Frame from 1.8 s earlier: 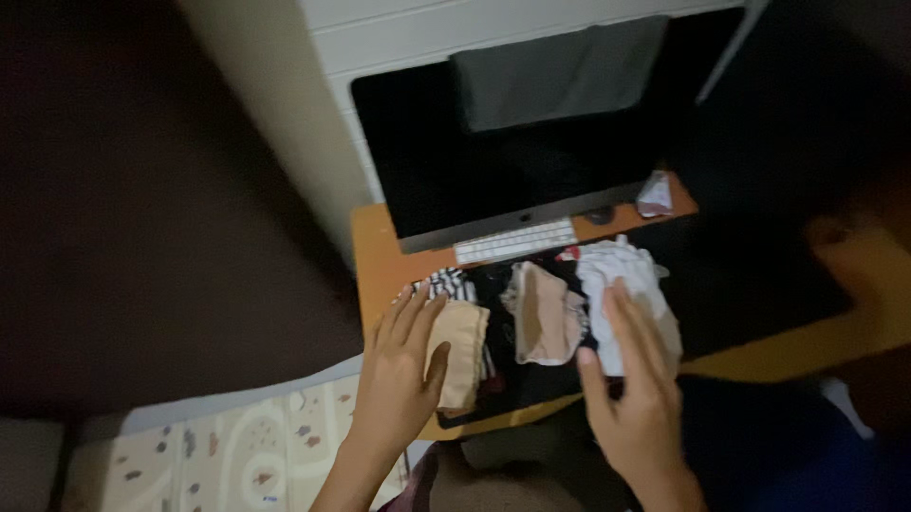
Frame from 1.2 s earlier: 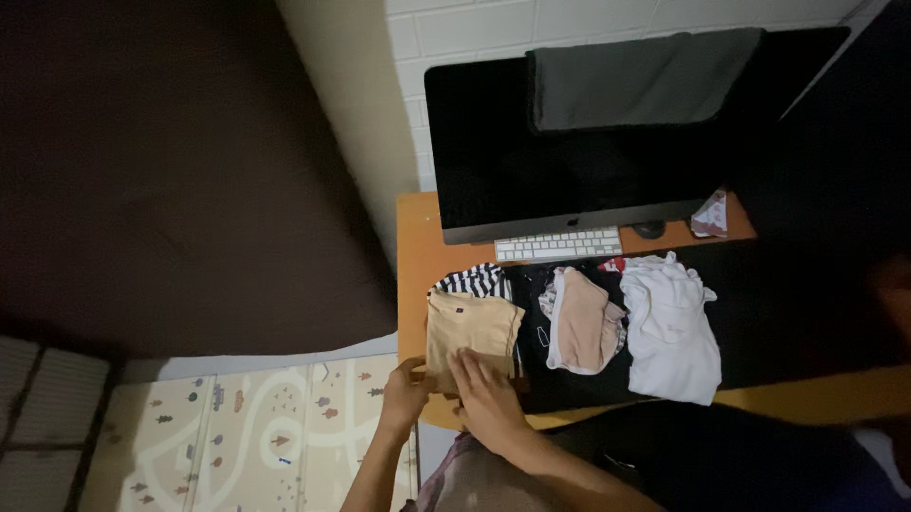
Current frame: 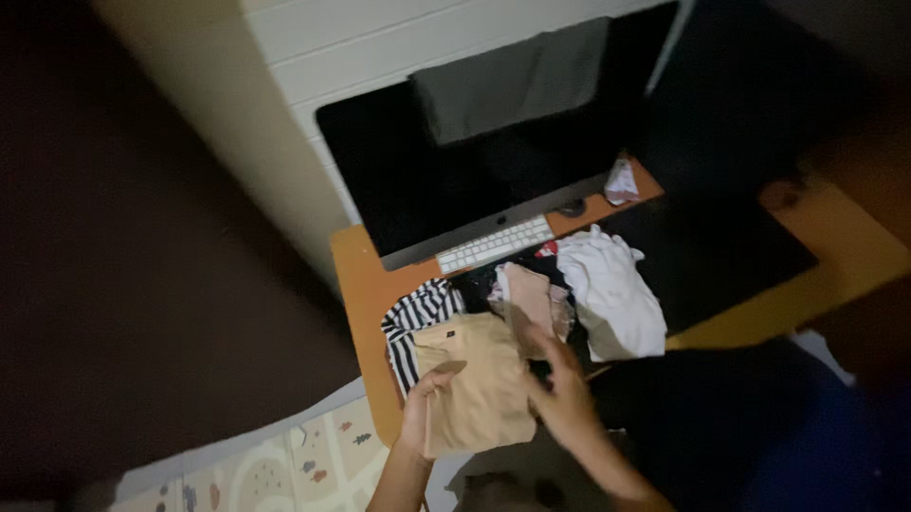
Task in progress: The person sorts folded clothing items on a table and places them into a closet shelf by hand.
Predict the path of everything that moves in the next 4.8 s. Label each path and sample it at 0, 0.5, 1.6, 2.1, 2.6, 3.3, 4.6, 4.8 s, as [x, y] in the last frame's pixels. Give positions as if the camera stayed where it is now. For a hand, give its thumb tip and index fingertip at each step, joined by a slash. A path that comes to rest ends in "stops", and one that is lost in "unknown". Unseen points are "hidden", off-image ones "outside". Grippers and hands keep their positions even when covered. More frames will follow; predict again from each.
beige folded T-shirt: [474, 383] [571, 416] hidden hidden hidden hidden hidden hidden
left hand: [446, 372]/[466, 360] [543, 404]/[566, 405] unknown
right hand: [518, 370]/[526, 335] [603, 423]/[591, 405] unknown

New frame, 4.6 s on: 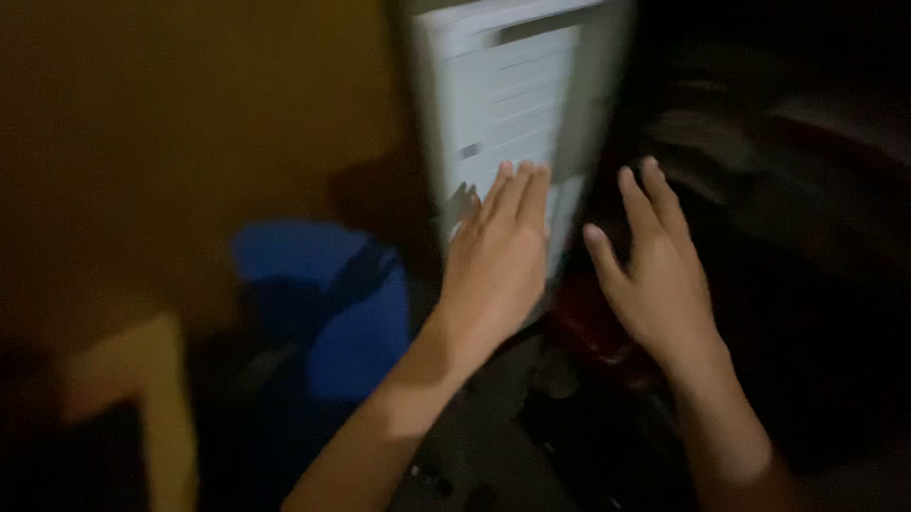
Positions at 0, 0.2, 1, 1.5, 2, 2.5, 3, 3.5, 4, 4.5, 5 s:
left hand: [535, 228]/[540, 166] [444, 366]/[425, 298] outside outside outside outside outside outside outside outside outside
right hand: [590, 233]/[632, 172] [491, 360]/[514, 282] outside outside outside outside outside outside outside outside outside

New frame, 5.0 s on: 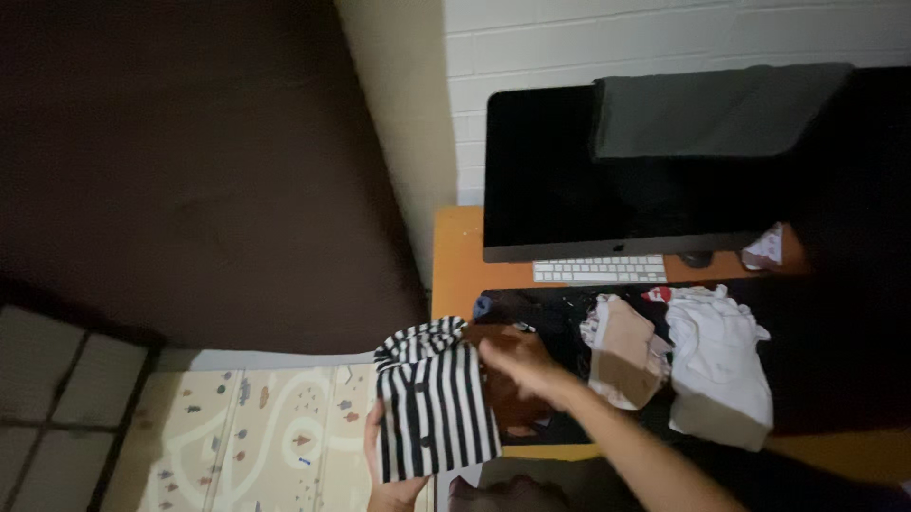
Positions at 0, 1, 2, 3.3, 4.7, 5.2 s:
black-and-white striped shirt: [433, 400] [589, 330] [611, 337] stops
rust-brown shirt: [515, 384] [473, 376] [444, 421] [483, 391] [541, 420] [554, 422]
left hand: [379, 404]/[417, 388] [482, 402]/[486, 392] [417, 425]/[434, 403] [474, 448]/[444, 337] [395, 361]/[397, 337] [387, 369]/[378, 332]
right hand: [494, 352]/[514, 347] [565, 341]/[563, 318] [466, 488]/[458, 475] [500, 381]/[498, 363] [624, 436]/[625, 420] [625, 456]/[613, 403]

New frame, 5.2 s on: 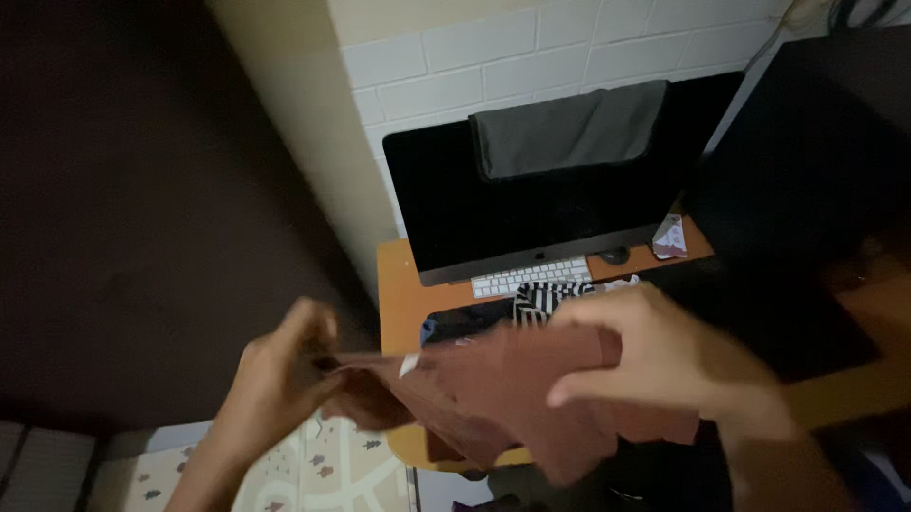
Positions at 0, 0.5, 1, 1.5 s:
rust-brown shirt: [505, 395] [538, 309] [540, 299] [494, 375]
left hand: [353, 375]/[341, 342] [400, 292]/[375, 274] [377, 259]/[382, 248] outside/[447, 482]
right hand: [554, 402]/[543, 360] [674, 284]/[685, 267] [550, 369]/[541, 346] [529, 443]/[523, 420]

